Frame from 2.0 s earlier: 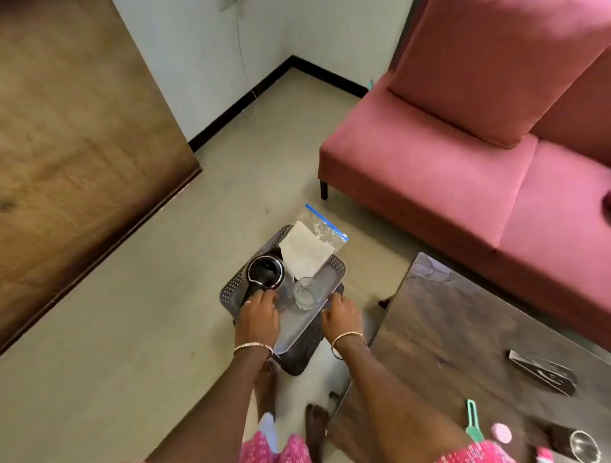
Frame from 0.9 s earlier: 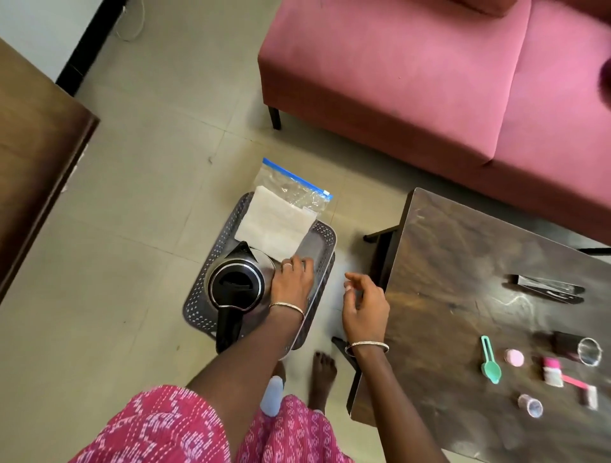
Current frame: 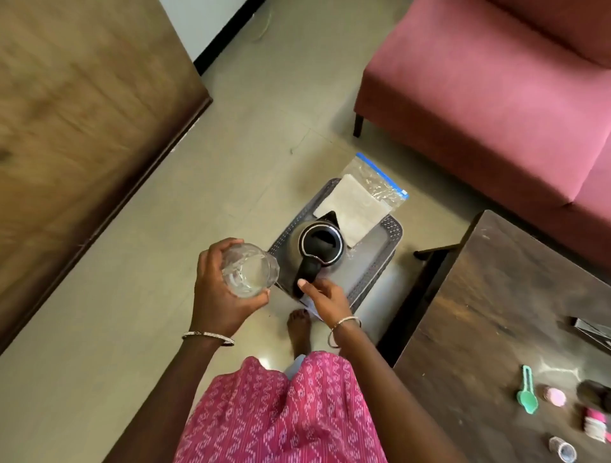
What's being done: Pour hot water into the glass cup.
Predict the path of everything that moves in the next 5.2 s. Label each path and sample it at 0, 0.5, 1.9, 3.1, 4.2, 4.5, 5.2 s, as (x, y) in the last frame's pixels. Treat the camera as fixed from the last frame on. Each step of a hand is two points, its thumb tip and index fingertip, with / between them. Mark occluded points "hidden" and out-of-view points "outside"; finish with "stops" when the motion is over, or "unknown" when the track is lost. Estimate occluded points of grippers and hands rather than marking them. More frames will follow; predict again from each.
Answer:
clear glass cup: (249, 270) (237, 265) (291, 246) (288, 240) (292, 241) (292, 238) (293, 229)
steel electric kettle with black handle: (320, 247) (318, 246) (382, 261) (385, 259) (398, 257) (397, 250) (397, 238)
left hand: (271, 295)/(242, 243) (261, 285)/(220, 245) (307, 279)/(288, 221) (308, 271)/(283, 214) (317, 272)/(287, 214) (317, 269)/(286, 211) (317, 261)/(286, 203)
right hand: (299, 282)/(303, 288) (304, 282)/(307, 285) (374, 277)/(415, 267) (372, 264)/(421, 250) (386, 270)/(446, 257) (384, 261)/(443, 249) (382, 246)/(446, 236)

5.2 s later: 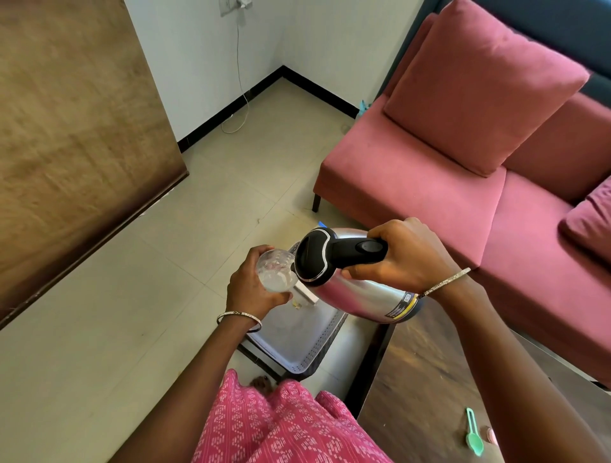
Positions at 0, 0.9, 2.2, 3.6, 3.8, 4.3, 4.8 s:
steel electric kettle with black handle: (354, 274) (356, 284) (359, 284) (362, 277) (361, 276) (360, 278) (362, 284)

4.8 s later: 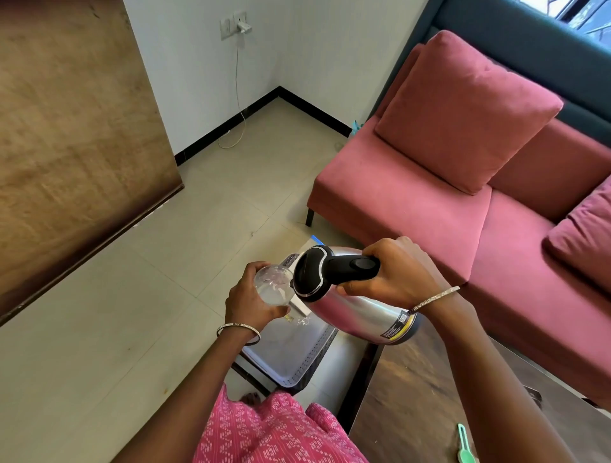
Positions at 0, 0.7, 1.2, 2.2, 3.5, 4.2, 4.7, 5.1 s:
clear glass cup: (274, 285) (272, 286) (272, 284) (240, 296) (216, 326) (207, 338) (205, 337) (227, 347)
steel electric kettle with black handle: (352, 293) (353, 295) (352, 293) (314, 301) (282, 322) (278, 310) (278, 314) (272, 313)
left hand: (293, 311)/(270, 268) (292, 311)/(268, 268) (290, 309)/(267, 266) (260, 320)/(235, 278) (237, 347)/(207, 308) (232, 361)/(197, 322) (229, 360)/(197, 320) (248, 375)/(220, 329)
right hand: (340, 287)/(373, 278) (339, 286)/(373, 279) (337, 282)/(370, 274) (317, 290)/(337, 300) (279, 338)/(285, 351) (240, 308)/(243, 317) (237, 298)/(231, 313) (273, 338)/(266, 340)

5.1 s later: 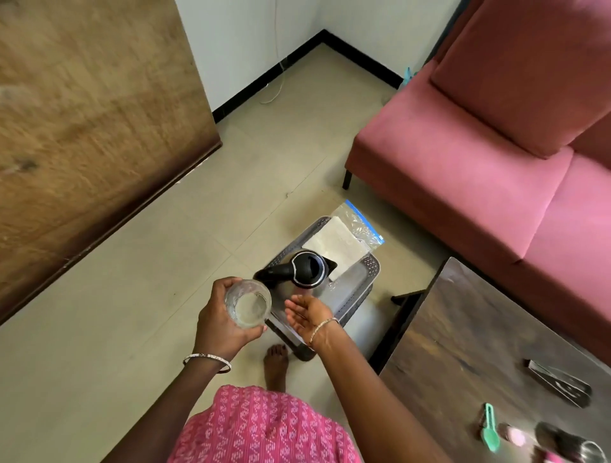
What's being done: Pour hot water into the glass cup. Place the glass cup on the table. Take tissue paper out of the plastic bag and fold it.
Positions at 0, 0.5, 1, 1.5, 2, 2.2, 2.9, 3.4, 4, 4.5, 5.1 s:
clear glass cup: (248, 304) (343, 400) outside outside outside outside outside outside outside stops
left hand: (268, 332)/(242, 286) (365, 458)/(357, 387) outside outside outside outside outside outside outside outside outside
right hand: (296, 299)/(289, 300) (397, 426)/(382, 403) outside outside outside outside outside outside outside outside outside

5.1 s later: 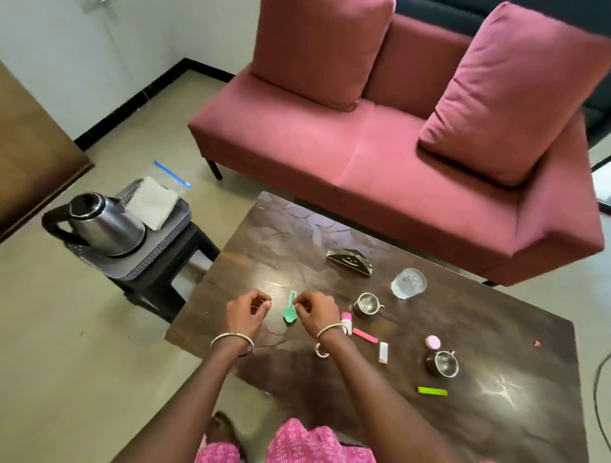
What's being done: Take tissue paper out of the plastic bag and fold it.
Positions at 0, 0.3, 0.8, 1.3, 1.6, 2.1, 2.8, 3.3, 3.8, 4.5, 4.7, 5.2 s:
clear zip bag with blue seal: (156, 198) (156, 198) (156, 198) (156, 198) (156, 198) (157, 196) (90, 184) (2, 223) (64, 269) (241, 271) (258, 271) (261, 266)
left hand: (269, 304)/(270, 304) (196, 307)/(200, 305) (93, 266)/(94, 262) (77, 184)/(81, 180) (95, 159)/(100, 157) (97, 164)/(102, 161) (65, 165)/(76, 164) outside (41, 229)/(54, 228) (207, 228)/(212, 237) (221, 224)/(222, 234) (251, 216)/(257, 228)
right hand: (298, 305)/(294, 305) (229, 311)/(227, 310) (140, 267)/(136, 269) (143, 199)/(143, 201) (173, 183)/(180, 182) (174, 183)/(179, 182) (78, 166)/(87, 163) outside (26, 225)/(41, 218) (279, 273)/(279, 279) (327, 283)/(324, 286) (295, 255)/(292, 245)

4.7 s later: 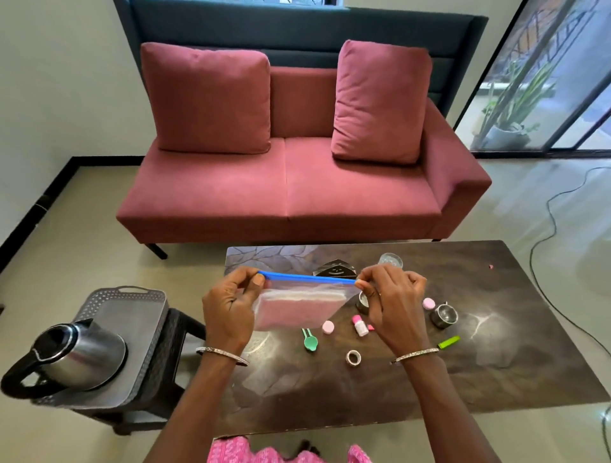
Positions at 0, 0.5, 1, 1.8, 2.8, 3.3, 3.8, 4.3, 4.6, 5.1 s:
clear zip bag with blue seal: (301, 302) (303, 295) (297, 267) (281, 258) (271, 264) (270, 258) (271, 275) (276, 302) (272, 313) (253, 314)
white tissue paper: hidden hidden hidden hidden hidden hidden hidden (265, 253) (280, 254) (313, 281)
left hand: (259, 275)/(266, 282) (288, 255)/(294, 263) (279, 236)/(277, 246) (259, 234)/(261, 234) (268, 238)/(270, 235) (273, 241)/(274, 236) (259, 246)/(259, 243) (261, 264)/(260, 269) (255, 277)/(255, 280) (241, 293)/(241, 295)
right hand: (363, 280)/(362, 283) (331, 271)/(324, 265) (296, 257)/(300, 253) (316, 253)/(307, 248) (267, 260)/(273, 259) (267, 259)/(276, 256) (266, 261)/(266, 257) (277, 263)/(269, 256) (312, 247)/(299, 242) (326, 272)/(307, 268)

